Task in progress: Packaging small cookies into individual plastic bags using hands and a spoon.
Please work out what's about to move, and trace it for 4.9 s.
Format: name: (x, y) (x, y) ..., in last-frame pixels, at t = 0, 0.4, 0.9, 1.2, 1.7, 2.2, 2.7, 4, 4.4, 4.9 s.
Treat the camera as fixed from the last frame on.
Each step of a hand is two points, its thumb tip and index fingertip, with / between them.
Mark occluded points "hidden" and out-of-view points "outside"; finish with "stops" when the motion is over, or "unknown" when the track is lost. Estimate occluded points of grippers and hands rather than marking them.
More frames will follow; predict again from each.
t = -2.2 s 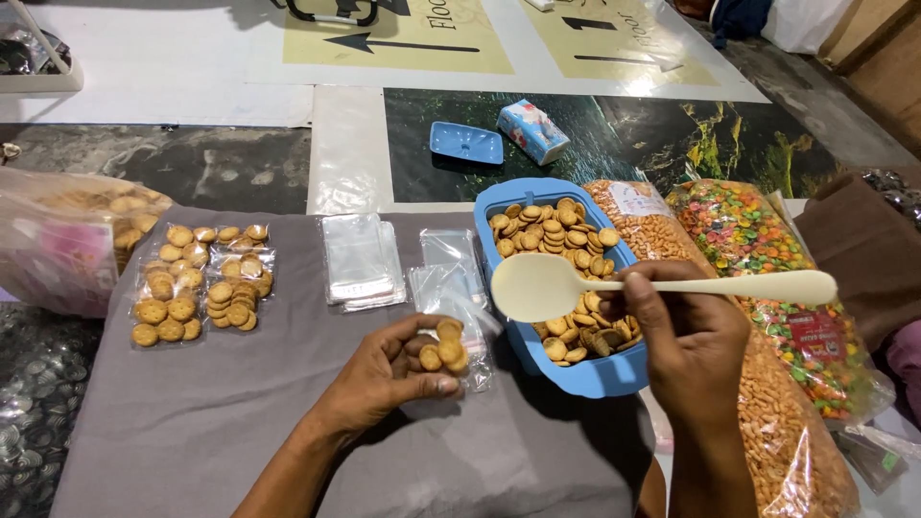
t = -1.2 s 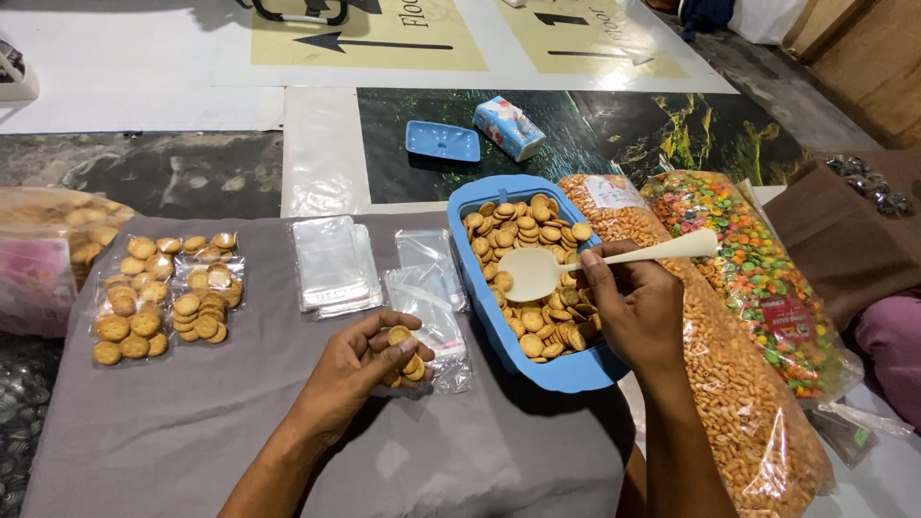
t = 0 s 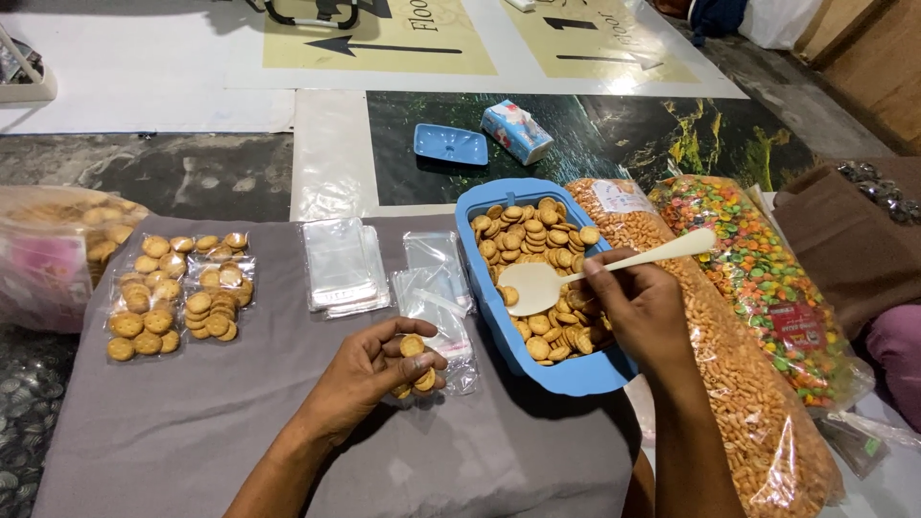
cream plastic spoon: (593, 272) (601, 269) (615, 270) (587, 280) (564, 290) (543, 304) (592, 276) (587, 262) (606, 263) (570, 285)
small clear plastic bag of cookies: (416, 366) (416, 365) (418, 368) (422, 378) (424, 387) (425, 388) (424, 366) (413, 367) (422, 377) (426, 400)
left hand: (426, 363)/(432, 333) (427, 363)/(432, 334) (430, 381)/(440, 334) (435, 387)/(447, 342) (436, 406)/(454, 352) (436, 406)/(449, 348) (428, 375)/(441, 332) (427, 365)/(430, 326) (432, 384)/(442, 331) (438, 420)/(463, 351)
right hand: (590, 268)/(585, 266) (604, 263)/(600, 258) (631, 262)/(624, 256) (596, 275)/(586, 268) (570, 285)/(561, 281) (543, 304)/(536, 307) (590, 278)/(585, 265) (588, 259)/(585, 254) (620, 257)/(611, 253) (579, 281)/(570, 274)

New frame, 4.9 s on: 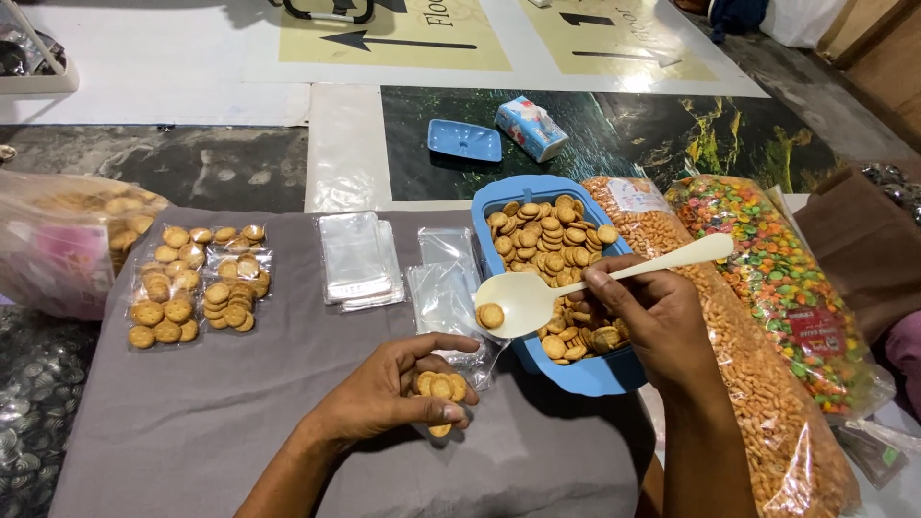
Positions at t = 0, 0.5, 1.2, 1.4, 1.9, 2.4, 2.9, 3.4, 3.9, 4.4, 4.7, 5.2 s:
cream plastic spoon: (587, 285) (568, 300) (625, 272) (646, 274) (637, 315) (613, 333) (603, 329) (609, 308) (604, 279) (628, 272) (631, 267) (593, 267)
small clear plastic bag of cookies: (440, 397) (440, 395) (432, 357) (416, 348) (408, 342) (401, 335) (406, 342) (414, 348) (424, 348) (428, 347) (432, 349) (434, 352)
left hand: (453, 418)/(477, 349) (451, 418)/(468, 350) (432, 341)/(449, 326) (412, 321)/(433, 317) (399, 311)/(415, 304) (414, 332)/(403, 285) (405, 314)/(419, 312) (407, 319)/(424, 301) (434, 360)/(440, 321) (441, 362)/(446, 314) (443, 366)/(449, 322) (442, 370)/(453, 322)
right hand: (596, 281)/(588, 273) (573, 301)/(562, 295) (625, 272)/(620, 261) (648, 272)/(642, 263) (656, 318)/(669, 308) (666, 365)/(683, 363) (666, 370)/(677, 354) (672, 331)/(692, 316) (638, 275)/(638, 268) (661, 271)/(654, 266) (665, 272)/(656, 267) (620, 274)/(615, 262)

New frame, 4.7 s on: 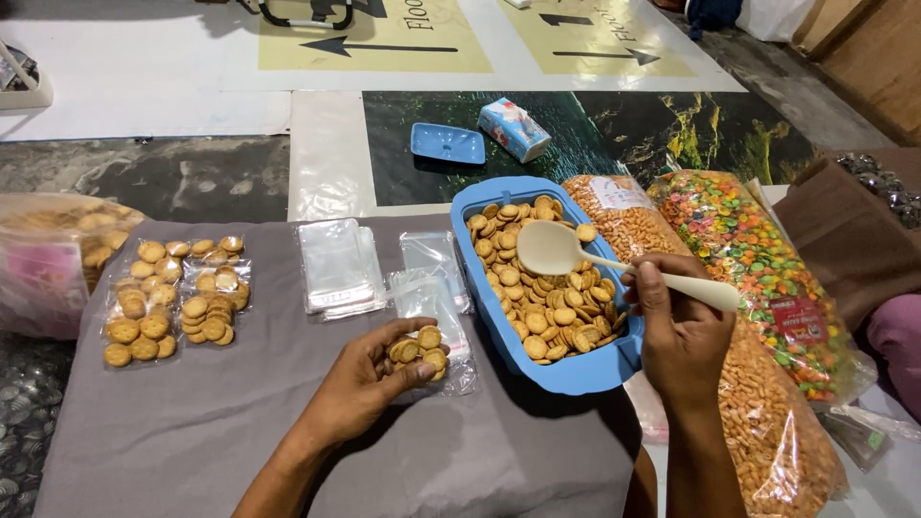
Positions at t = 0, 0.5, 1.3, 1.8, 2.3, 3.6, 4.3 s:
cream plastic spoon: (612, 265) (575, 266) (554, 274) (580, 280) (588, 288) (601, 282) (576, 294)
small clear plastic bag of cookies: (417, 354) (420, 357) (417, 360) (417, 361) (417, 361) (430, 393) (433, 403)
left hand: (429, 371)/(434, 326) (428, 375)/(438, 326) (429, 376)/(437, 329) (428, 378)/(438, 330) (428, 380)/(437, 331) (433, 419)/(456, 349) (437, 429)/(465, 356)
right hand: (644, 269)/(636, 264) (601, 272)/(596, 260) (571, 293)/(563, 285) (615, 275)/(606, 272) (627, 280)/(616, 280) (652, 273)/(640, 269) (632, 282)/(613, 280)

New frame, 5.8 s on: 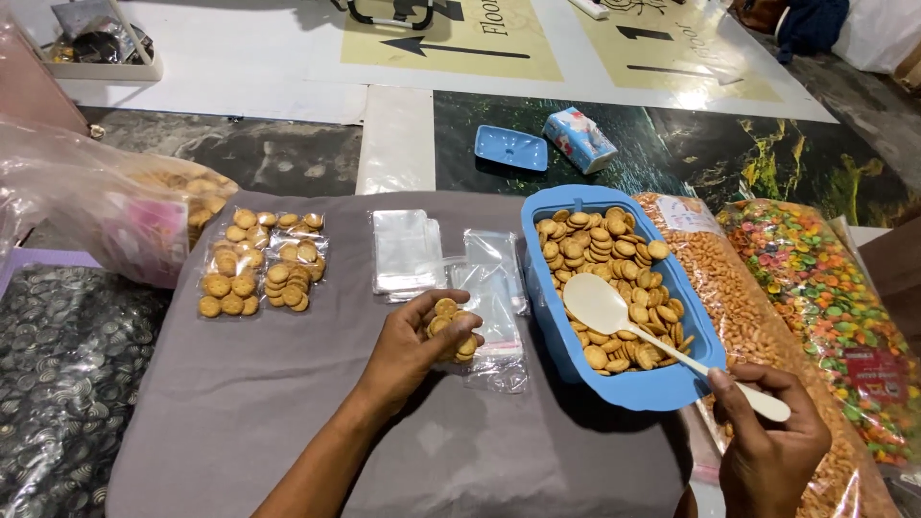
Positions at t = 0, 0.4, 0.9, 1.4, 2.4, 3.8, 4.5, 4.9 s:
small clear plastic bag of cookies: (453, 329) (452, 332) (436, 323) (435, 313) (420, 328) (415, 329) (408, 329) (417, 339)
left hand: (470, 326)/(469, 299) (475, 342)/(470, 319) (452, 327)/(445, 284) (437, 294)/(433, 280) (418, 329)/(421, 315) (409, 316)/(409, 294) (398, 303)/(402, 298) (410, 317)/(412, 307)
right hand: (720, 380)/(740, 374) (820, 405)/(798, 377) (438, 362)/(462, 299) (434, 321)/(439, 297) (429, 328)/(428, 317) (425, 328)/(432, 311) (429, 322)/(431, 317) (435, 321)/(432, 312)

